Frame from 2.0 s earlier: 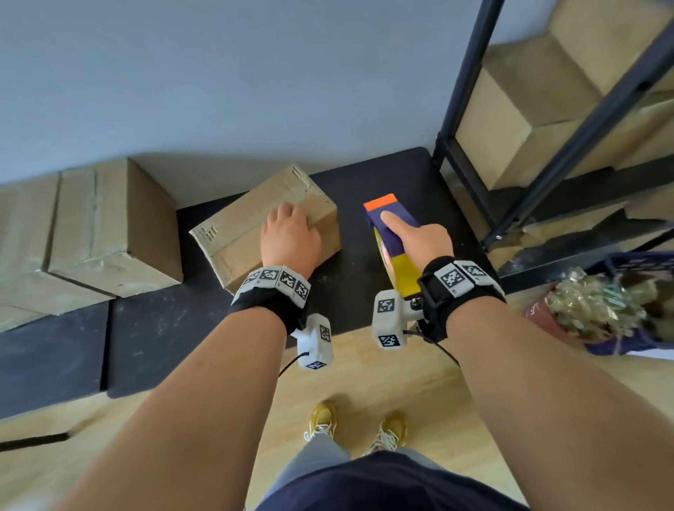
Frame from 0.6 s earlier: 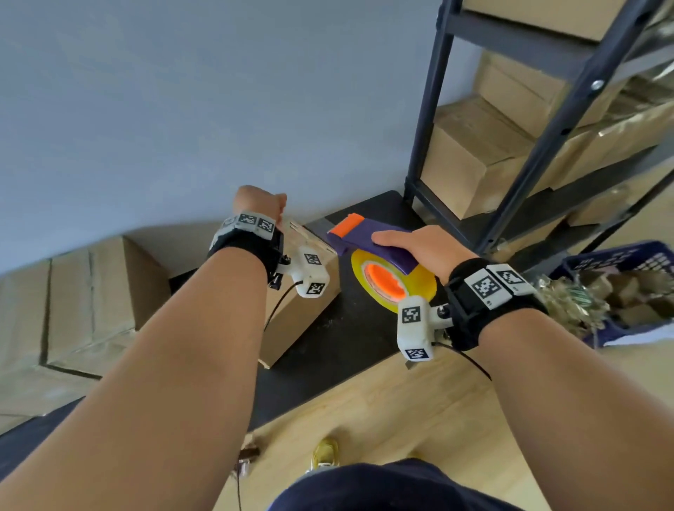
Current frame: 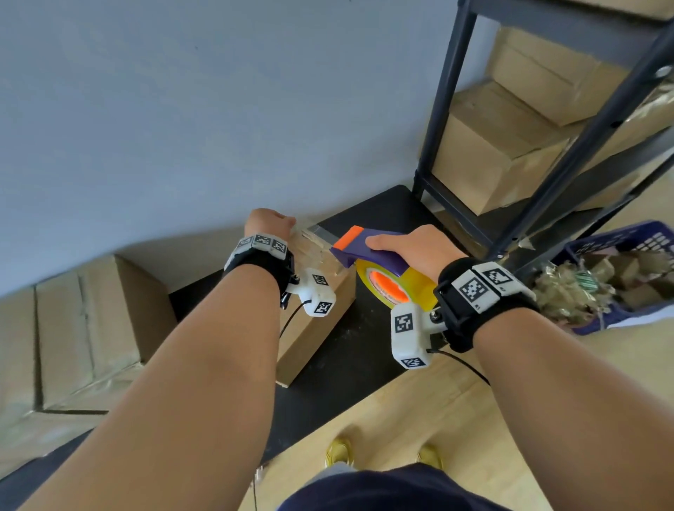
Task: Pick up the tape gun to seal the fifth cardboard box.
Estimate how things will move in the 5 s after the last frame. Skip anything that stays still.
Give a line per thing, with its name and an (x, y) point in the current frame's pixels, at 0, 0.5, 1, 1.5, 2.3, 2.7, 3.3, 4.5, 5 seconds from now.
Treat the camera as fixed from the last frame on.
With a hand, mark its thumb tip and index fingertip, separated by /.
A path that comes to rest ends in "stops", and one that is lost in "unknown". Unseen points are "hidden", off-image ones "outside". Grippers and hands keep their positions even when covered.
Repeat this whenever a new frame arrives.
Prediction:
small cardboard box: (305, 297) (307, 296) (282, 297) (287, 292) (286, 296) (285, 294) (286, 293) (293, 263) (286, 260)
orange and purple tape gun with yellow roll: (383, 269) (378, 270) (379, 274) (430, 304) (409, 300) (413, 306) (410, 288) (397, 297) (397, 297)
left hand: (291, 217)/(291, 225) (283, 235)/(290, 238) (316, 244)/(316, 244) (315, 238)/(312, 248) (344, 258)/(310, 234) (348, 258)/(308, 235) (352, 265)/(309, 236) (307, 320)/(324, 290) (248, 323)/(263, 281)
right hand: (369, 239)/(389, 253) (368, 242)/(387, 253) (367, 247)/(385, 256) (410, 276)/(426, 289) (388, 276)/(407, 282) (390, 269)/(395, 289) (396, 296)/(411, 295) (383, 257)/(372, 240) (354, 278)/(326, 270)

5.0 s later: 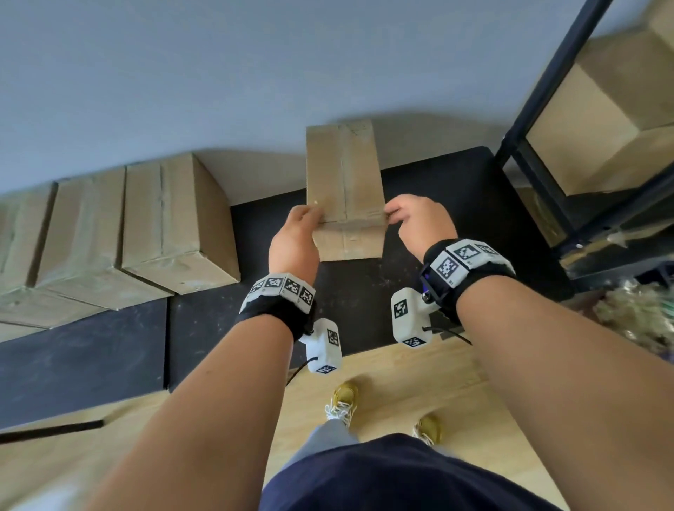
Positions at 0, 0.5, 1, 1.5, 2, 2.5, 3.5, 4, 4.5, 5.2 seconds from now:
small cardboard box: (347, 190) (345, 191) (346, 190) (344, 190) (345, 190) (345, 190) (345, 189) (328, 195) (256, 207) (241, 207)
left hand: (298, 242)/(320, 206) (300, 222)/(309, 209) (305, 219)/(311, 210) (323, 223)/(309, 214) (328, 223)/(314, 221) (332, 223)/(314, 226) (304, 228)/(311, 212) (294, 236)/(299, 228) (214, 257)/(216, 244) (283, 243)/(286, 223)
right hand: (411, 224)/(384, 211) (392, 216)/(371, 203) (383, 215)/(372, 203) (358, 220)/(379, 229) (357, 222)/(375, 213) (368, 223)/(371, 206) (387, 217)/(372, 205) (368, 220)/(357, 207) (288, 227)/(273, 217) (368, 225)/(360, 207)

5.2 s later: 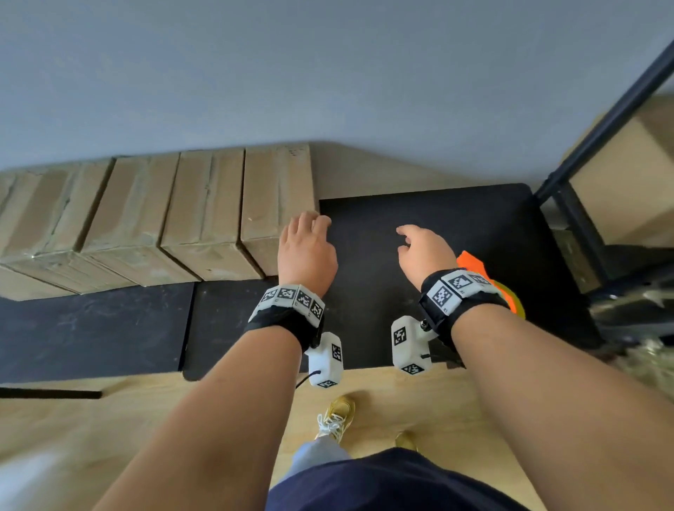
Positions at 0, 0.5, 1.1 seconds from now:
orange and purple tape gun with yellow roll: (490, 287) (478, 299) (406, 291)
left hand: (320, 248)/(325, 229) (458, 313)/(447, 300) (384, 308)/(382, 305)
right hand: (404, 243)/(398, 225) (501, 312)/(510, 288) (424, 302)/(426, 285)

